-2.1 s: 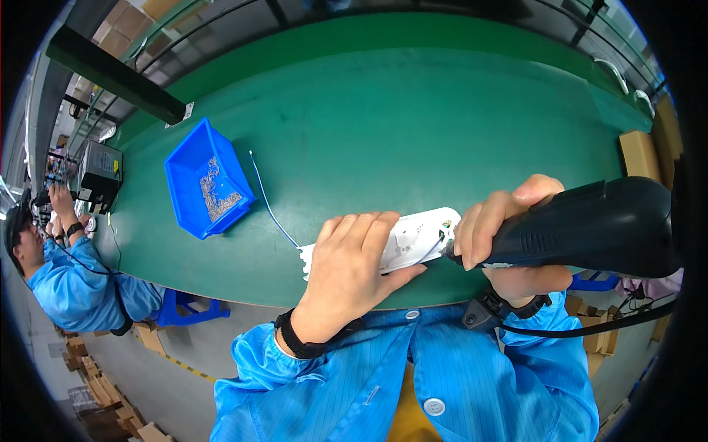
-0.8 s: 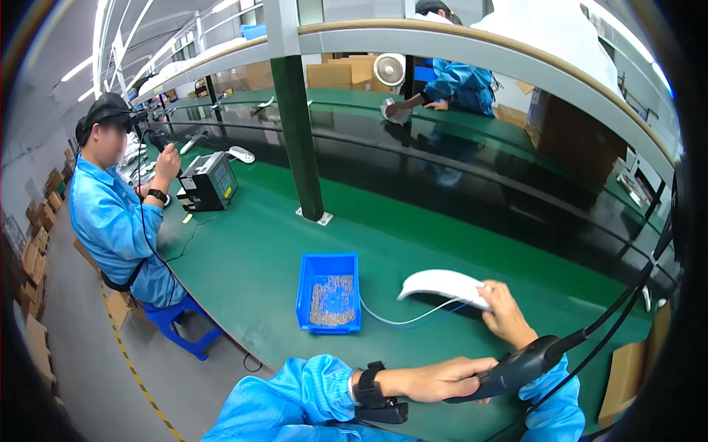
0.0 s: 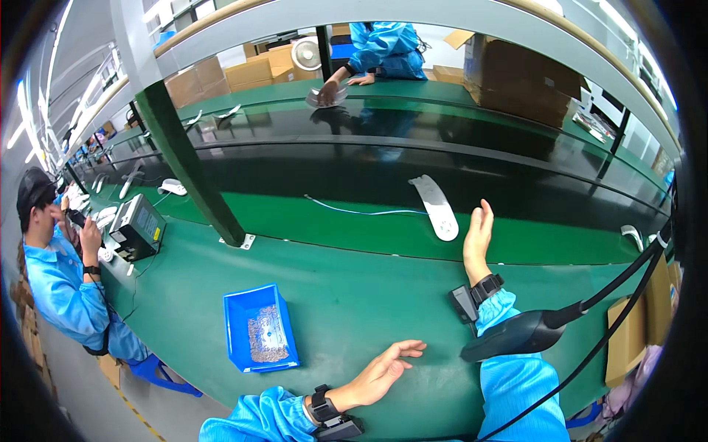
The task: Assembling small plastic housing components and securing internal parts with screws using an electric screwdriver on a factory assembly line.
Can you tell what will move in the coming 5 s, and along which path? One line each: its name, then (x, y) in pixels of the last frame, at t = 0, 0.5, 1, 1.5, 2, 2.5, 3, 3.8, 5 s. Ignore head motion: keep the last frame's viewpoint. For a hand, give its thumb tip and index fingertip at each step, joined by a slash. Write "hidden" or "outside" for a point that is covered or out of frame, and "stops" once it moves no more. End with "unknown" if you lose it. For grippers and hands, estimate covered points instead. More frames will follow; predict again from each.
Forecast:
left hand: (399, 366)/(420, 341) (427, 371)/(429, 361) (415, 349)/(420, 336) (417, 351)/(422, 339) (418, 351)/(420, 336) (412, 344)/(404, 320) (410, 345)/(399, 317) (313, 334)/(306, 311) (272, 323)/(269, 321)
right hand: (476, 210)/(483, 202) (518, 206)/(517, 204) (513, 205)/(511, 202) (513, 203)/(511, 200) (495, 203)/(488, 198) (391, 269)/(384, 268) (385, 277)/(380, 274) (382, 285)/(377, 282) (379, 290)/(374, 287)

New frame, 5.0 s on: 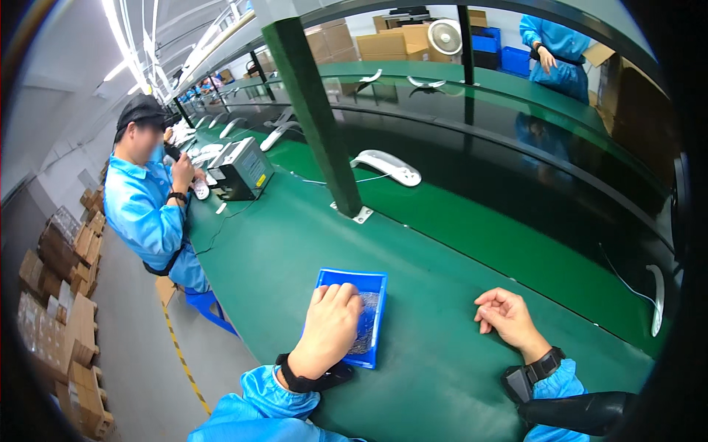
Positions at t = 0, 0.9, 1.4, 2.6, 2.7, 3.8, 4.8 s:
blue bin of screws: (354, 315) (353, 313) (345, 296) (356, 278) stops
left hand: (359, 309)/(356, 306) (324, 294)/(305, 265) (315, 290)/(306, 265) (140, 342)/(86, 298) (131, 345)/(83, 304) unknown
right hand: (481, 309)/(476, 304) (483, 307)/(478, 301) (482, 306)/(477, 301) (482, 289)/(477, 285) (485, 285)/(481, 282) (492, 289)/(489, 286) (503, 287)/(529, 250)

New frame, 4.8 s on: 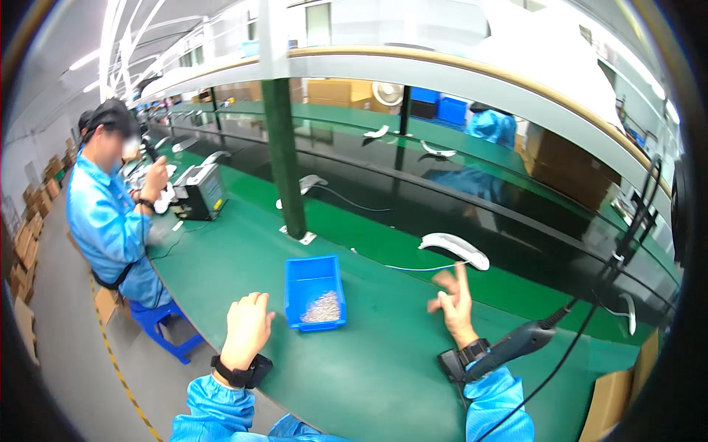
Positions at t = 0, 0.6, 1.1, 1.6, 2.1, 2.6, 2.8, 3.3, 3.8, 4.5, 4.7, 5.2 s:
black electric screwdriver: (512, 348) (512, 348) (512, 348) (512, 348) (512, 348) (512, 348) (512, 348) (512, 348) (512, 348) (512, 348) (512, 348) (489, 333)
white plastic housing with wire: (302, 186) (302, 186) (302, 186) (302, 186) (340, 209) (366, 208) (374, 221) (378, 213) (402, 234) (366, 329) (366, 418) (377, 410)
left hand: (277, 316)/(271, 298) (327, 314)/(324, 307) (331, 308)/(332, 305) (341, 305)/(339, 302) (346, 315)/(346, 315) (336, 308)/(336, 309) (331, 321)/(330, 323) (326, 305)/(326, 305) (330, 303)/(326, 301) (317, 288)/(314, 283) (310, 260)/(303, 259) (368, 386)/(362, 377)
right hand: (441, 295)/(461, 267) (444, 289)/(441, 288) unknown

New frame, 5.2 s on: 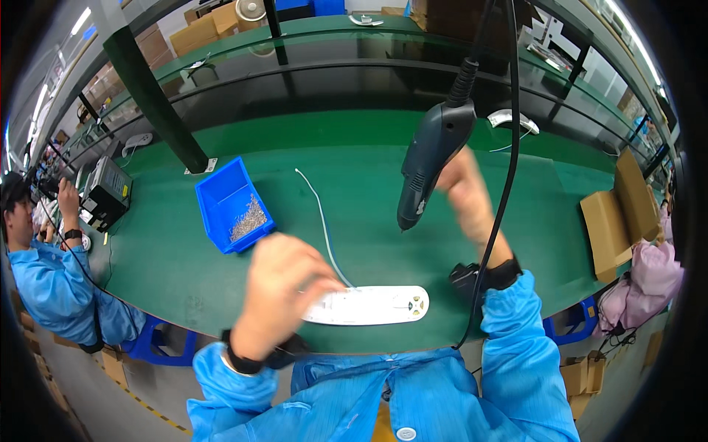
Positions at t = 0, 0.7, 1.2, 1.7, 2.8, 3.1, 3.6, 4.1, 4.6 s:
black electric screwdriver: (434, 155) (516, 214) (516, 234) (518, 240) (492, 235) (489, 233) (502, 254) (493, 263) (488, 297)
left hand: (333, 279)/(319, 271) (401, 309)/(395, 303) (401, 308)/(396, 304) (405, 306)/(398, 304) (375, 291)/(364, 287) (375, 290)/(366, 285) (395, 308)/(386, 302) (366, 298)/(358, 296) (365, 293)/(361, 285)
right hand: (463, 179)/(454, 146) (501, 267)/(454, 195) (534, 289)/(463, 223) (532, 292)/(465, 228) (483, 270)/(443, 225) (485, 270)/(441, 220) (516, 295)/(455, 226) (493, 302)/(437, 240) (461, 335)/(421, 267)

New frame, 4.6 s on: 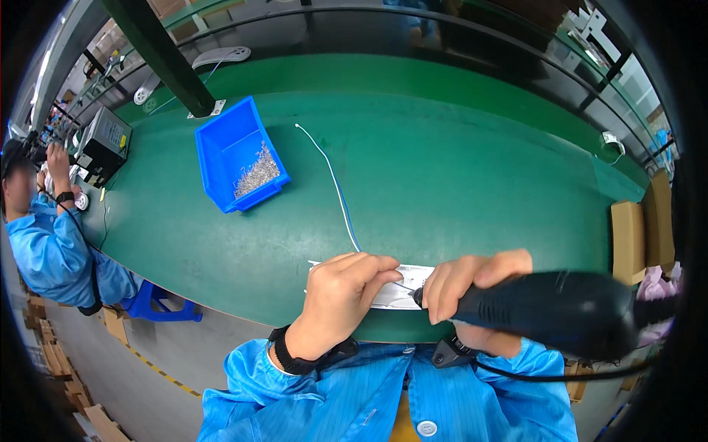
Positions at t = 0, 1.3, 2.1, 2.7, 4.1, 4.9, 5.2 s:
black electric screwdriver: (537, 309) (570, 302) (559, 306) (447, 181) stops
white plastic housing with wire: (382, 286) (407, 288) (406, 285) (375, 260) (516, 38) stops
white plastic housing with wire: (147, 88) (147, 88) (147, 88) (147, 88) (147, 88) (147, 88) (137, 35)
left hand: (394, 275)/(392, 265) (425, 324)/(427, 266) (406, 305)/(400, 283) (279, 172)/(272, 138) (263, 163)/(262, 162) (262, 165)/(257, 163) (278, 175)/(269, 174)
right hand: (512, 360)/(481, 269) (560, 357)/(536, 274) (536, 353)/(511, 276) (432, 287)/(422, 225) (399, 57)/(401, 40) (272, 81)/(273, 57) (240, 65)/(271, 45)

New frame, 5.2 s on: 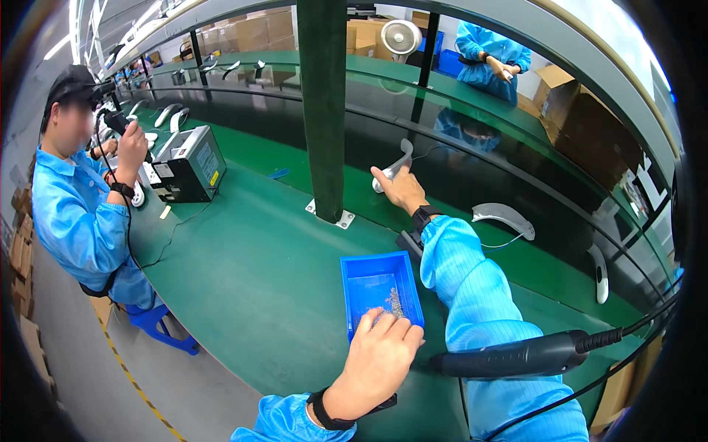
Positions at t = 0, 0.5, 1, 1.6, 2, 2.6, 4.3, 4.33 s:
black electric screwdriver: (514, 358) (514, 358) (514, 358) (514, 358) (514, 358) (584, 367) (583, 387) (583, 387)
white plastic housing with wire: (395, 167) (424, 171) (444, 178) (594, 398) (535, 425) (524, 427) (492, 416) (492, 416)
left hand: (418, 340)/(414, 339) (418, 333)/(412, 332) (420, 327)/(416, 325) (449, 349)/(450, 349) (474, 402)/(478, 397) (473, 414)/(478, 412) (470, 408)/(472, 408) (470, 408)/(473, 408)
right hand: (375, 176)/(403, 165) (427, 197)/(439, 187) (428, 202)/(436, 194) (526, 363)/(534, 325) (507, 426)/(503, 390) (557, 391)/(563, 362) (583, 406)/(562, 368) (583, 407)/(562, 369)

